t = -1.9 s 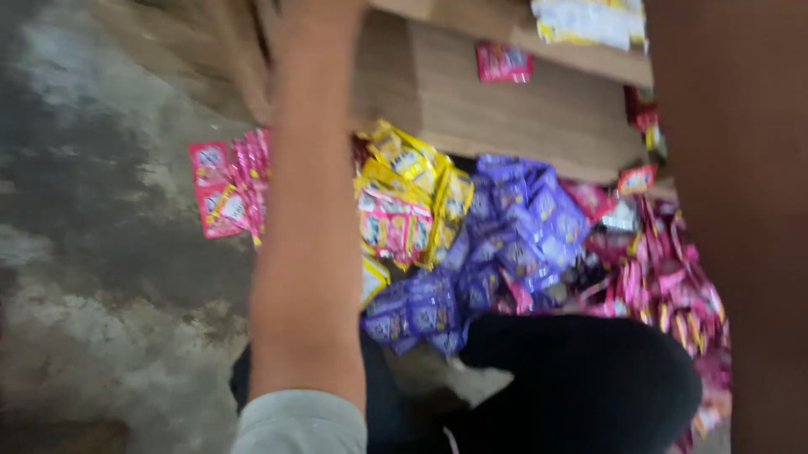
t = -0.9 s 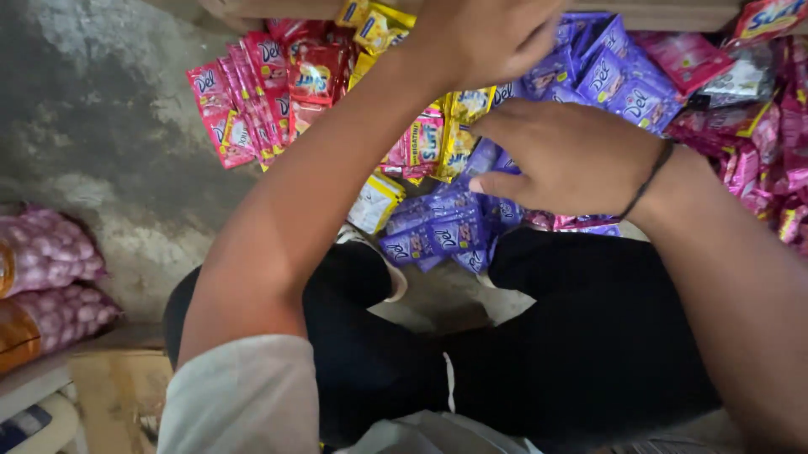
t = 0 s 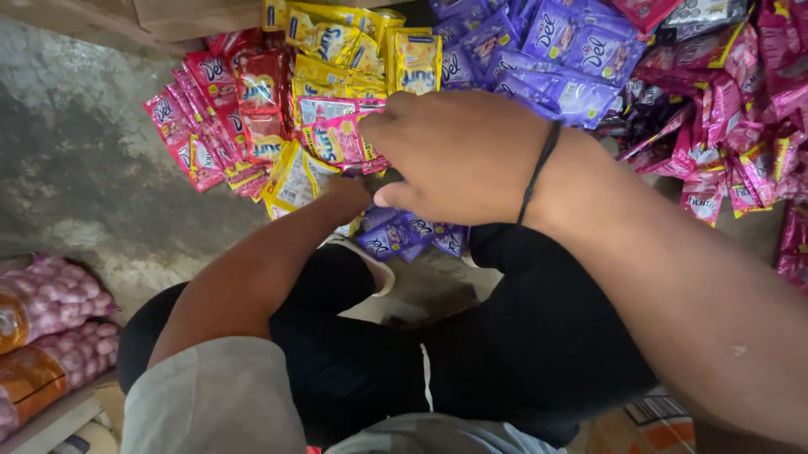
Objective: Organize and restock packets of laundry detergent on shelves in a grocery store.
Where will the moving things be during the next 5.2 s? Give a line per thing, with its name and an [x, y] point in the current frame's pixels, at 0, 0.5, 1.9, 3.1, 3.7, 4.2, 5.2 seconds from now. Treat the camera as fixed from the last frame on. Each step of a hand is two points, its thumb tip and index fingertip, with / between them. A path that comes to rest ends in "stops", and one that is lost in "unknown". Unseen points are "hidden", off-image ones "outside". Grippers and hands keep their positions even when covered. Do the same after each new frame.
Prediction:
yellow Surf detergent packet bundle: [350, 222] [355, 207] [223, 129] [204, 62] [262, 50] [298, 38] [311, 8]
left hand: [359, 200]/[357, 194] [334, 205]/[346, 192] [333, 92]/[327, 38] outside outside unknown
right hand: [389, 202]/[387, 146] [375, 209]/[372, 152] [366, 125]/[359, 30] [312, 47]/outside [329, 47]/[329, 4] [347, 38]/outside outside

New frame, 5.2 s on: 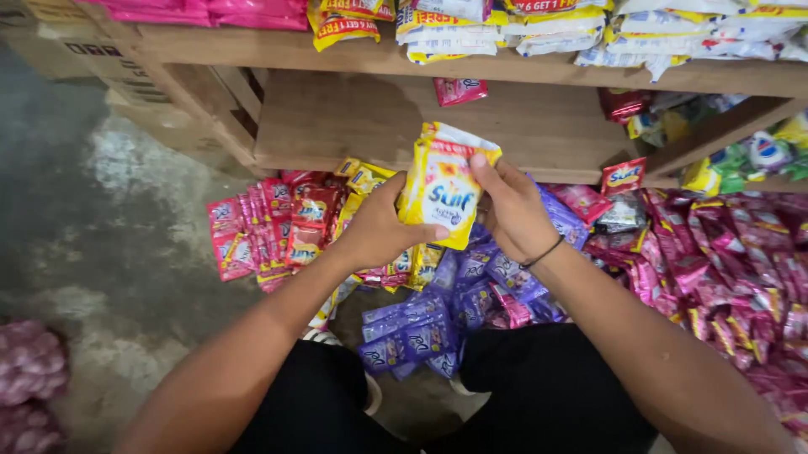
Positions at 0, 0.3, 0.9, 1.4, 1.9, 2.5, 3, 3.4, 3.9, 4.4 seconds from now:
yellow Surf detergent packet bundle: [448, 187] [450, 185] [440, 116] outside outside hidden hidden hidden hidden hidden
yellow Surf detergent packet bundle: [333, 300] [333, 300] [333, 300] [333, 300] [333, 300] [333, 300] [333, 300] [366, 271] [369, 281] [491, 276]
left hand: [445, 232]/[435, 189] [440, 220]/[432, 177] [429, 160]/[416, 129] [404, 96]/[376, 27] [404, 152]/[398, 87] [366, 221]/[363, 195] [327, 297]/[317, 280] [338, 306]/[308, 289] [319, 292]/[309, 270] [365, 256]/[364, 229]
right hand: [479, 163]/[459, 163] [483, 156]/[465, 159] [451, 122]/[460, 78] outside outside unknown

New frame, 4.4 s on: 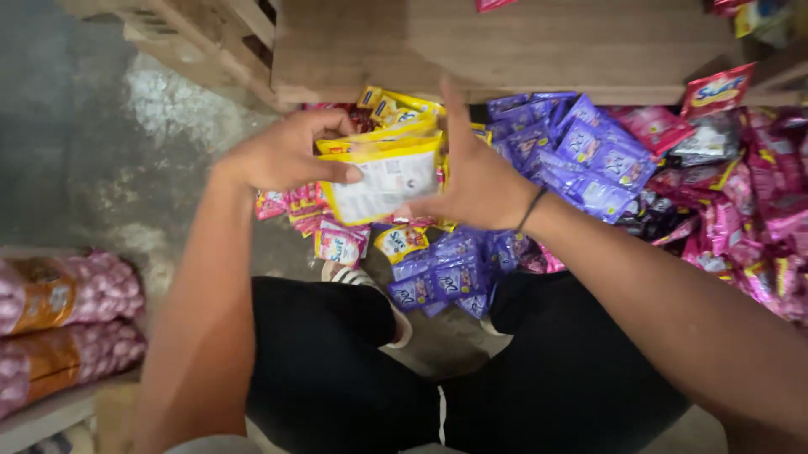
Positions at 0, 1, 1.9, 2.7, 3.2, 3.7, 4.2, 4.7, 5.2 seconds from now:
yellow Surf detergent packet bundle: [381, 174] [369, 104] [356, 131] [348, 123] [336, 123] [330, 125] [342, 108] [418, 2] outside
left hand: [354, 182]/[355, 153] [315, 59]/[370, 49] [359, 98]/[392, 87] [352, 73]/[361, 73] [352, 73]/[363, 69] [338, 63]/[366, 63] [327, 52]/[349, 53] [345, 43]/[388, 54] [425, 78]/[432, 89]
right hand: [407, 214]/[445, 92] [369, 178]/[385, 90] [403, 126]/[412, 79] [387, 176]/[390, 111] [392, 178]/[392, 135] [392, 173]/[391, 128] [399, 149]/[400, 115] [443, 48]/[443, 19] outside

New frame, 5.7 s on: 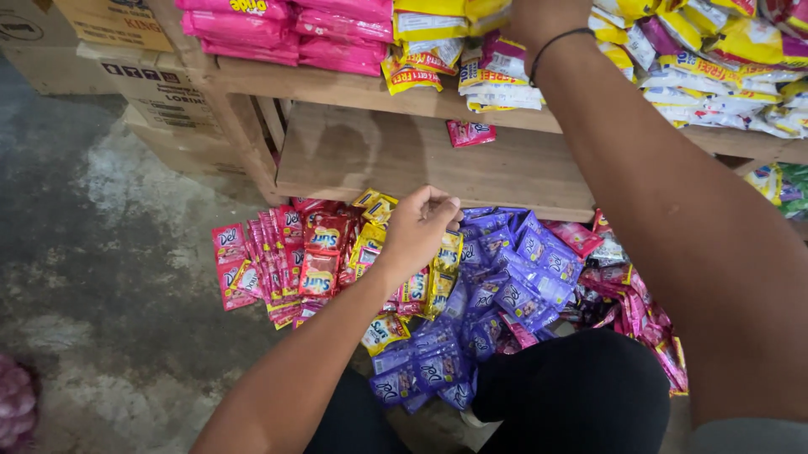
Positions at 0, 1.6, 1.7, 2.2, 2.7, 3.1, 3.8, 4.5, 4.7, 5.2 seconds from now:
pink Surf detergent packet bundle: [339, 329] [339, 329] [339, 329] [339, 329] [336, 342] [381, 321] [559, 239] [537, 223] [530, 220] [525, 227]
left hand: [456, 202]/[456, 206] [401, 240]/[395, 237] [403, 246]/[398, 240] [333, 322]/[334, 307] [326, 334]/[320, 322] [350, 364]/[355, 339] [465, 238]/[455, 205] [500, 190]/[491, 183] [501, 191]/[497, 180] [482, 207]/[469, 193]

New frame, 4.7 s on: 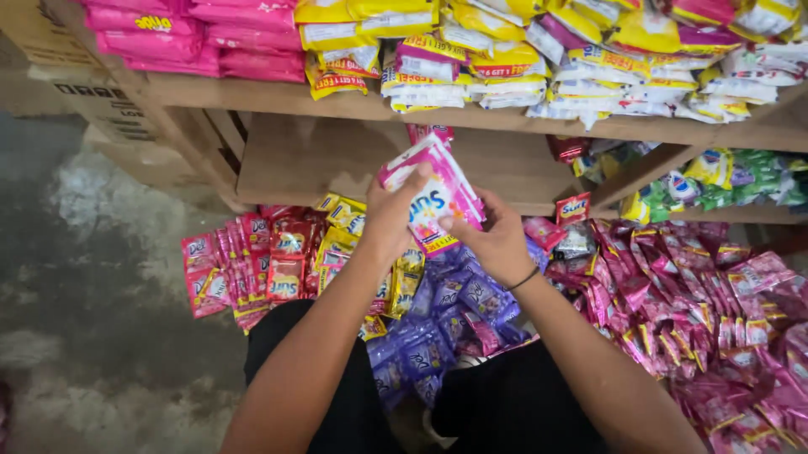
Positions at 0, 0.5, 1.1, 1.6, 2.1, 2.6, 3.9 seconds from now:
pink Surf detergent packet bundle: [432, 195] [427, 202] [441, 206] [446, 187] [461, 197] [480, 200] outside
left hand: [428, 171]/[427, 161] [407, 188]/[398, 175] [418, 197]/[427, 197] [415, 199]/[412, 190] [426, 212]/[432, 207] [467, 246]/[439, 189] [314, 21]/outside
right hand: [444, 223]/[454, 191] [463, 216]/[460, 192] [475, 203]/[462, 196] [488, 206]/[467, 183] [476, 205]/[460, 198] [498, 193]/[474, 194] [387, 203]/[384, 164]

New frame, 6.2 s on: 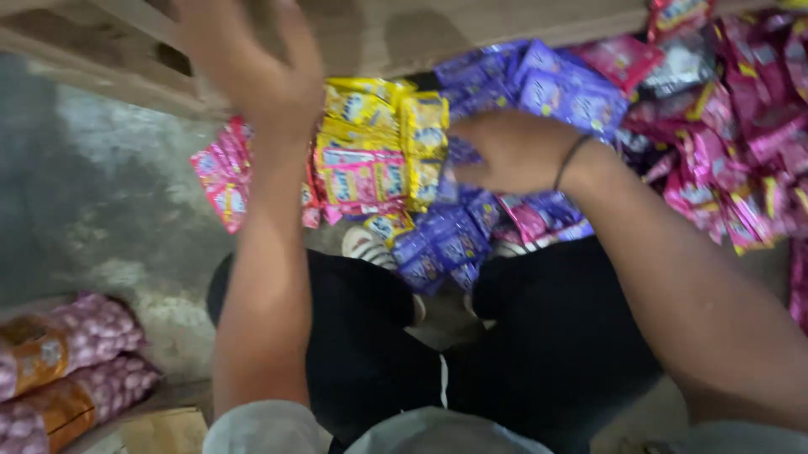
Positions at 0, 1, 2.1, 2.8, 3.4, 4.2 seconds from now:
strip of small yellow Surf sachets: [424, 149] [431, 143] [458, 110] [459, 53] [456, 82] [419, 64]
left hand: [313, 44]/[297, 18] [438, 149]/[429, 139] [440, 106]/[450, 101] [430, 56]/[437, 67] [391, 62]/[393, 50] [405, 38]/[410, 40]
right hand: [454, 176]/[451, 137] [470, 154]/[470, 119] [479, 102]/[494, 73] [504, 30]/[493, 27] [522, 13]/[510, 26] [467, 115]/[460, 88]

